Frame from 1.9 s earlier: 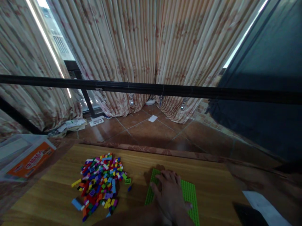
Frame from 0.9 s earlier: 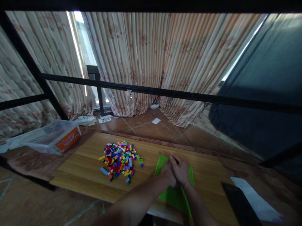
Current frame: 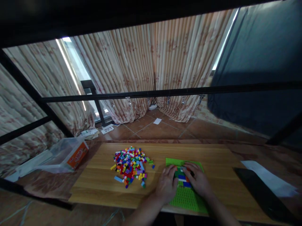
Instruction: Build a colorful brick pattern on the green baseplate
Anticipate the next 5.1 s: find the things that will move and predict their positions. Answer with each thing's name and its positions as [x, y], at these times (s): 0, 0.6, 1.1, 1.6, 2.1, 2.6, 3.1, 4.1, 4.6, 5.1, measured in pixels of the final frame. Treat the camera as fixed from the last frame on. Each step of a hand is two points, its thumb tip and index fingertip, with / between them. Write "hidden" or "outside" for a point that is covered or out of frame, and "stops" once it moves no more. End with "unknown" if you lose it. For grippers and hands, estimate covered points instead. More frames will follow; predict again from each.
left hand: [177, 181]/[178, 169] [181, 193]/[179, 173] [174, 192]/[172, 176] [151, 181]/[155, 178] [130, 148]/[130, 145] [137, 148]/[137, 152] [141, 147]/[141, 148] [143, 165]/[148, 163] [125, 189]/[120, 180] [140, 175]/[138, 168]

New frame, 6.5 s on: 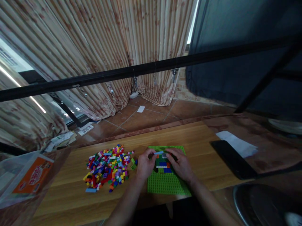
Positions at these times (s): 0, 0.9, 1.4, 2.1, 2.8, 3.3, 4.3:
left hand: [156, 155]/[157, 155] [156, 155]/[159, 154] [156, 155]/[159, 156] [127, 169]/[131, 165] [102, 185]/[106, 181] [150, 159]/[152, 153] [156, 155]/[160, 155]

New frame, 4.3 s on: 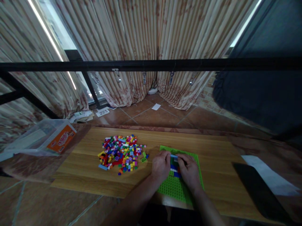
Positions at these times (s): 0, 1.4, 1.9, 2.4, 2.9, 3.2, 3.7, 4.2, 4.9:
long light blue brick: [174, 156] [170, 151] stops
left hand: [168, 155]/[172, 156] [165, 151]/[169, 153] [165, 151]/[169, 154] [162, 156]/[163, 148] [164, 162]/[168, 155] stops
right hand: [179, 158]/[175, 157] [175, 152]/[170, 152] stops

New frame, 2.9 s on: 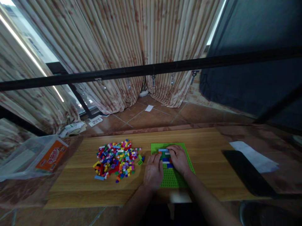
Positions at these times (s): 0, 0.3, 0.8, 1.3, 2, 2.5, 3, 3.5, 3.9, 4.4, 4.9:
left hand: [160, 161]/[163, 154] [160, 161]/[163, 154] [160, 161]/[163, 154] [160, 162]/[164, 154] [161, 162]/[165, 155] [159, 163]/[164, 156] [159, 164]/[165, 157] [160, 164]/[164, 157] [160, 164]/[164, 158] [161, 164]/[165, 158] [151, 174]/[154, 164]

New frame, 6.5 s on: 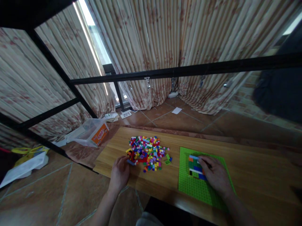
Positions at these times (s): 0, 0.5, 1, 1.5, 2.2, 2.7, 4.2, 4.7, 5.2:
long red brick: hidden [143, 160] [143, 160] [143, 160] [163, 171] [182, 182] [178, 172] [189, 172] hidden
small dark green brick: hidden hidden hidden hidden hidden hidden [215, 171] [227, 177] [226, 179]
left hand: [127, 164]/[129, 158] [132, 164]/[129, 156] [140, 164]/[141, 160] [140, 163]/[141, 162] [167, 162]/[169, 163] [179, 180]/[183, 186] [175, 174]/[178, 172] [185, 173]/[187, 173] [194, 184]/[196, 177]
right hand: [199, 160]/[197, 159] [202, 159]/[197, 158] [201, 160]/[197, 158] [200, 159]/[197, 158] [202, 158]/[198, 156] [186, 182]/[179, 177] [218, 174]/[214, 172] [230, 181]/[227, 178] [203, 190]/[196, 184]

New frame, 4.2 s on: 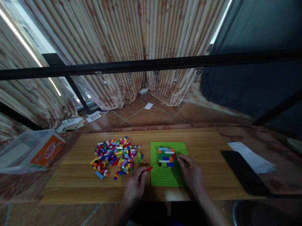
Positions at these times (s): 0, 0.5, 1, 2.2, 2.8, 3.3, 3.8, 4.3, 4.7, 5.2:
long red brick: [149, 169] [158, 166] hidden [166, 155] [161, 154] stops
small dark green brick: [178, 158] [187, 159] [186, 161] [186, 161] [186, 161] [186, 161] [186, 161] [186, 161] [186, 161] hidden
left hand: [146, 172]/[149, 169] [154, 168]/[156, 167] [162, 176]/[164, 169] [162, 165]/[162, 157] [158, 166]/[159, 154] [157, 167]/[159, 155] [158, 168]/[160, 155] [159, 168]/[161, 156] [157, 167]/[160, 157] [155, 165]/[160, 155]
right hand: [180, 159]/[178, 158] [189, 162]/[187, 160] [169, 178]/[163, 175] [170, 158]/[168, 154] [163, 158]/[161, 154] [160, 158]/[160, 153] [160, 159]/[159, 154] [159, 159]/[157, 155] [158, 158]/[156, 155] [189, 159]/[188, 156]

